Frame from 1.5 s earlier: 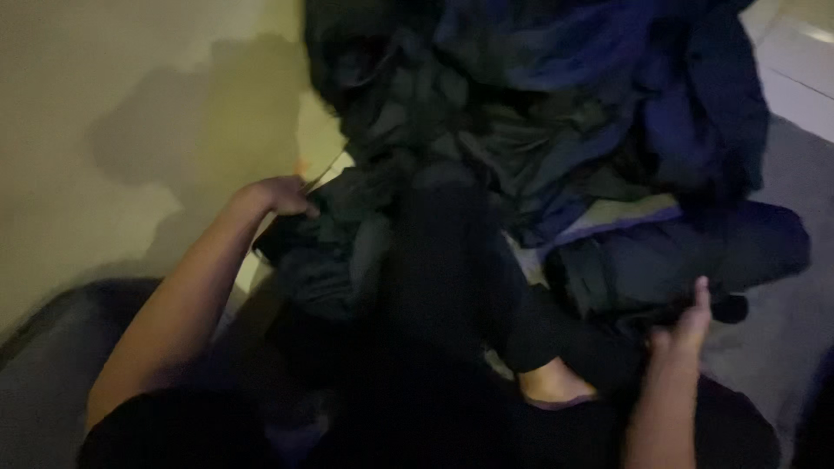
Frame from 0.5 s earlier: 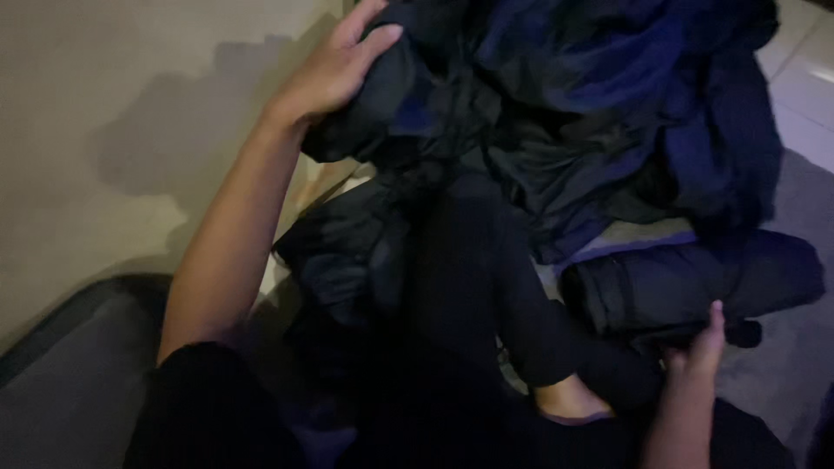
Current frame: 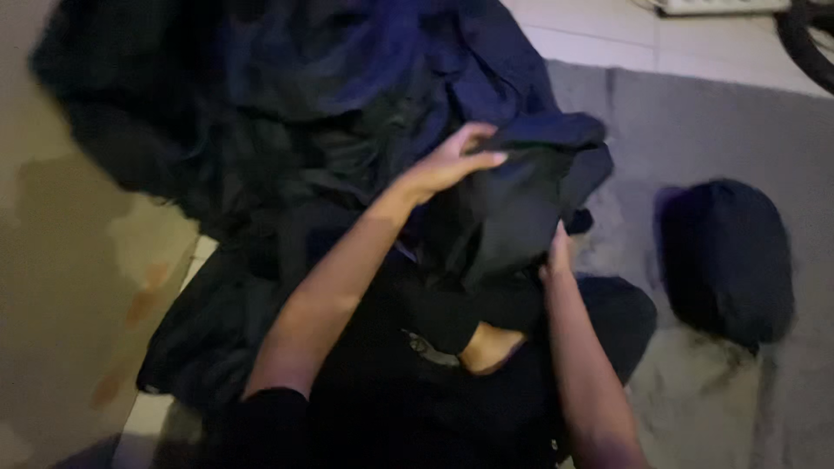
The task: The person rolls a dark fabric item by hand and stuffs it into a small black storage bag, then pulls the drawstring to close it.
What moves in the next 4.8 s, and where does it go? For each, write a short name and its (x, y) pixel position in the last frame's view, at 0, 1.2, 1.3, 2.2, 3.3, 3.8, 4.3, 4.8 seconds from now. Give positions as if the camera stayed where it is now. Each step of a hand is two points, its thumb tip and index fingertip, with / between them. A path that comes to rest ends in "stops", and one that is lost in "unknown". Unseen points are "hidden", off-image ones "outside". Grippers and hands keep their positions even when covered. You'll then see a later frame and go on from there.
rolled dark fabric item: (573, 163) (546, 190) (546, 201) (545, 209) (541, 209) (538, 209) (582, 203) (559, 293)
small black drawstring storage bag: (515, 202) (486, 209) (474, 213) (460, 205) (488, 155) (480, 154) (487, 154) (533, 163)
left hand: (511, 159)/(498, 131) (457, 207)/(453, 205) (435, 186)/(434, 184) (456, 237)/(446, 230) (479, 226)/(488, 206) (454, 201)/(448, 197) (481, 145)/(474, 131) (520, 127)/(498, 128)
right hand: (563, 208)/(547, 219) (553, 208)/(566, 223) (551, 204)/(564, 218) (579, 202)/(562, 212) (568, 205)/(562, 217) (572, 206)/(554, 217) (607, 225)/(596, 223) (608, 276)/(603, 258)

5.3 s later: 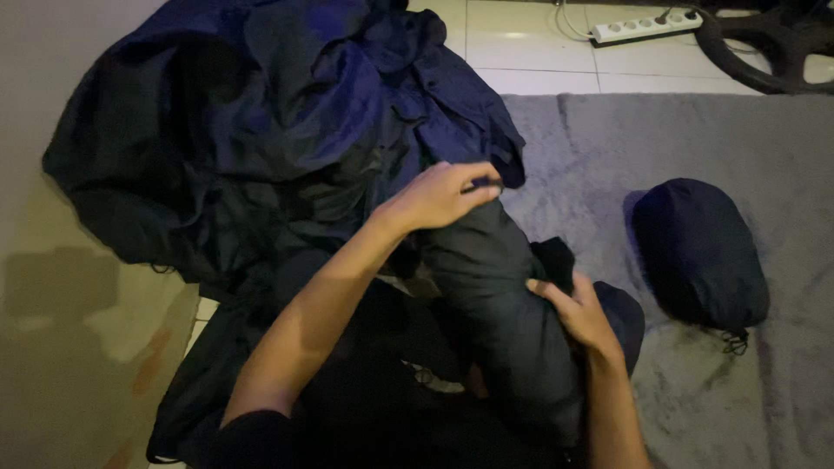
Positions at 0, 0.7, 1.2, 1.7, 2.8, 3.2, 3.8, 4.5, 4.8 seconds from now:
rolled dark fabric item: (511, 313) (513, 304) (487, 319) (461, 346) (480, 350) (472, 354) (496, 319) (498, 335) (470, 346)
small black drawstring storage bag: (469, 224) (536, 157) (453, 207) (422, 223) (454, 235) (436, 227) (491, 217) (482, 226) (445, 224)
left hand: (498, 199)/(503, 193) (463, 269)/(467, 259) (473, 229)/(467, 222) (474, 245)/(470, 241) (463, 270)/(460, 245) (490, 255)/(492, 253) (454, 262)/(455, 251) (486, 301)/(482, 288) (481, 269)/(478, 262)
right hand: (527, 290)/(529, 292) (548, 268)/(552, 274) (501, 290)/(509, 286) (457, 320)/(466, 306) (498, 298)/(508, 305) (465, 309)/(472, 289) (527, 277)/(535, 254) (516, 278)/(522, 265) (454, 301)/(494, 261)

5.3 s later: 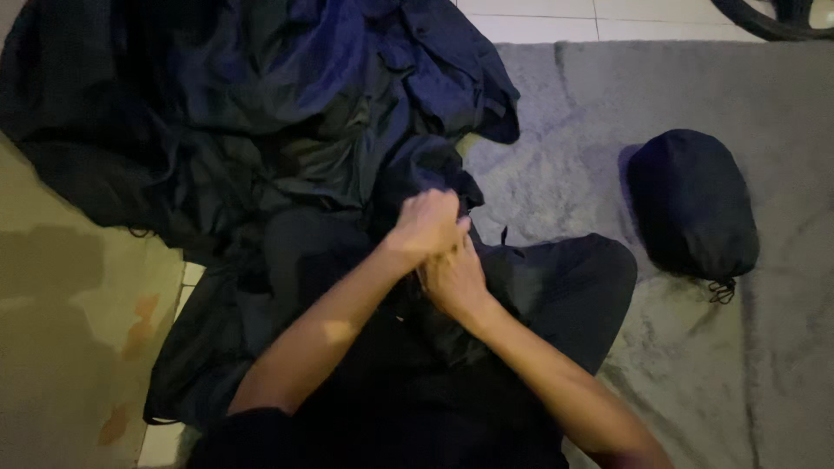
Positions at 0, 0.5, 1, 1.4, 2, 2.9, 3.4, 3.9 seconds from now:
rolled dark fabric item: (450, 313) (461, 294) (455, 293) (452, 291) (449, 307) (449, 303) (471, 302) (473, 278)
small black drawstring storage bag: (424, 180) (434, 177) (431, 176) (430, 175) (425, 184) (427, 182) (431, 191) (451, 190)
left hand: (469, 227)/(452, 223) (448, 217)/(438, 218) (435, 204)/(429, 202) (423, 182)/(415, 188) (466, 222)/(461, 208) (448, 226)/(447, 211) (492, 250)/(488, 243) (421, 232)/(415, 225)
right hand: (419, 274)/(428, 238) (431, 250)/(494, 199) (433, 226)/(467, 215) (443, 230)/(442, 207) (433, 239)/(436, 226) (411, 315)/(433, 245) (415, 299)/(436, 253) (460, 247)/(490, 199)

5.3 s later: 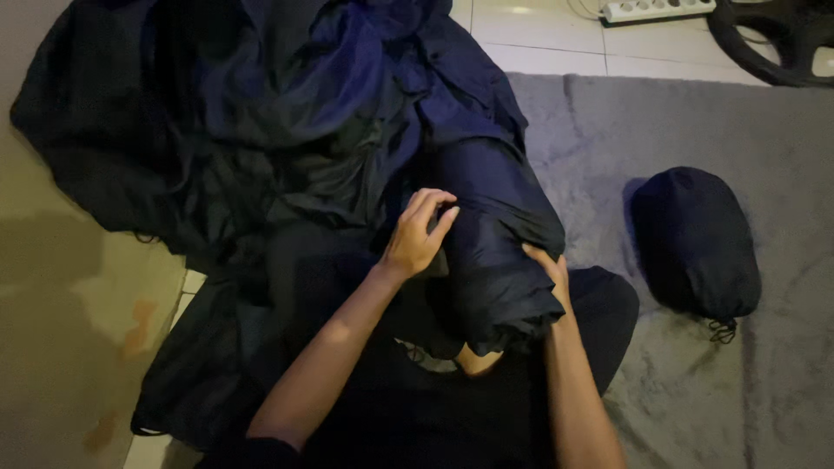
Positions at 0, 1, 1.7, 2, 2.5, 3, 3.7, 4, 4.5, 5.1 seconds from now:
rolled dark fabric item: (506, 300) (512, 296) (469, 295) (477, 300) (464, 289) (467, 281) (459, 282) (505, 255) (525, 173) (491, 146)
small black drawstring storage bag: (493, 208) (494, 195) (480, 201) (477, 208) (475, 207) (465, 207) (476, 206) (510, 197) (525, 199) (506, 180)
left hand: (456, 215)/(456, 205) (481, 269)/(474, 272) (486, 235)/(475, 233) (499, 269)/(484, 271) (461, 272)/(447, 272) (462, 275)/(449, 269) (442, 266)/(436, 250) (471, 244)/(467, 227) (476, 194)/(466, 194) (471, 189)/(478, 200)
right hand: (518, 258)/(533, 243) (498, 248)/(521, 245) (469, 245)/(501, 234) (468, 240)/(494, 239) (456, 260)/(481, 261) (448, 291)/(480, 256) (476, 253)/(491, 256) (536, 215)/(549, 217) (501, 207)/(532, 147) (469, 191)/(493, 123)

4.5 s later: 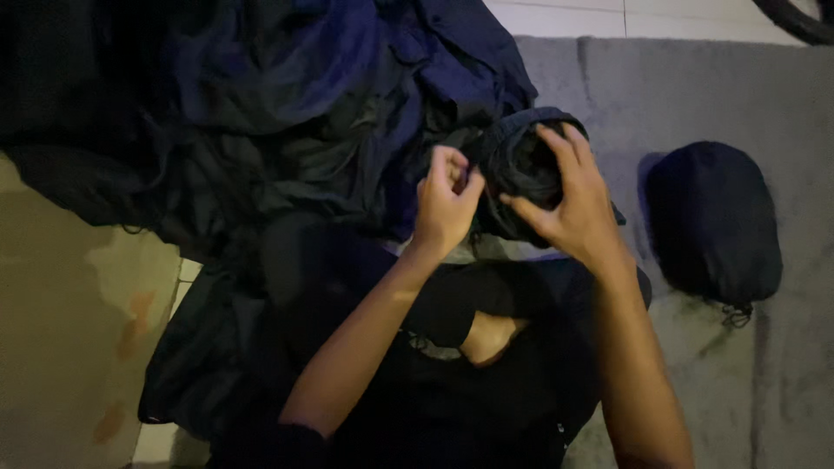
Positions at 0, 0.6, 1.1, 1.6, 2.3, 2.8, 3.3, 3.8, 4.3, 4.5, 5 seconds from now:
rolled dark fabric item: (532, 163) (494, 128) (497, 134) (503, 132) (506, 124) (520, 107) (555, 152) (572, 156) (566, 172) (579, 164) (571, 170)
small black drawstring storage bag: (532, 189) (511, 166) (515, 173) (504, 162) (507, 153) (516, 174) (530, 207) (542, 207) (532, 211) (543, 208) (553, 200)
left hand: (478, 181)/(466, 181) (472, 176)/(479, 188) (488, 175)/(490, 173) (468, 165)/(469, 178) (474, 153)/(466, 166) (471, 134)/(459, 156) (520, 221)/(545, 139) (585, 249)/(577, 193) (567, 179)/(568, 155) (567, 171)/(572, 165) (586, 131)/(548, 139)
right hand: (505, 201)/(541, 134) (469, 178)/(496, 103) (558, 192)/(555, 219) (499, 193)/(529, 201) (549, 164)/(554, 175) (608, 122)/(604, 144) (616, 177)/(634, 221) (644, 184)/(656, 219) (609, 154)/(622, 149) (626, 144)/(642, 149) (642, 141)/(662, 132)

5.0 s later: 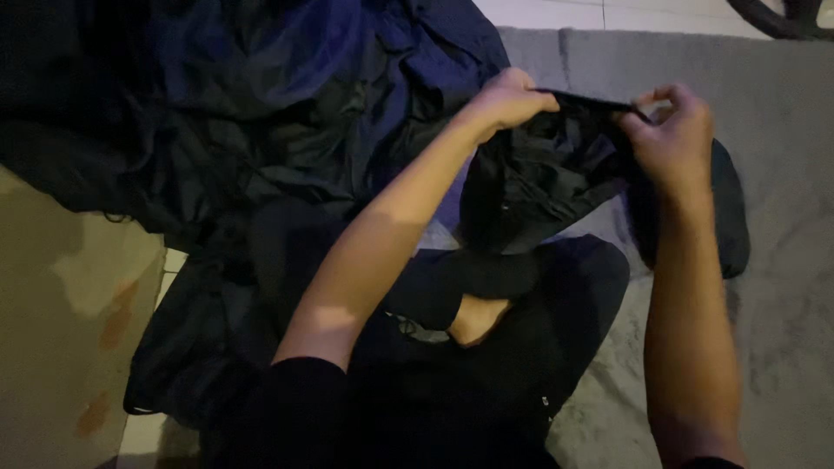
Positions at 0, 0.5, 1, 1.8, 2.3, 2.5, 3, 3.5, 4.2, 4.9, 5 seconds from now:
rolled dark fabric item: (554, 150) (567, 172) (562, 163) hidden hidden hidden hidden hidden hidden hidden hidden
small black drawstring storage bag: (537, 180) (547, 191) (544, 182) (555, 192) (558, 205) (561, 205) (567, 147) (488, 180) (489, 177) (494, 183) (488, 179)
left hand: (567, 111)/(532, 119) (546, 153)/(514, 164) (516, 141)/(503, 149) (581, 203)/(576, 195) (581, 188)/(601, 148) (585, 224)/(587, 172) (590, 111)/(588, 101) (483, 263)/(478, 267) (475, 240)/(436, 255) (430, 174)/(415, 178) (424, 171)/(412, 173)
right hand: (620, 121)/(638, 111) (602, 171)/(629, 156) (516, 246)/(538, 251) (743, 199)/(744, 252) (778, 59)/(774, 136) (750, 30)/(741, 104) (686, 218)/(665, 258) (510, 255)/(520, 250) (519, 132)/(543, 117) (573, 126)/(570, 140) (556, 130)/(556, 147)

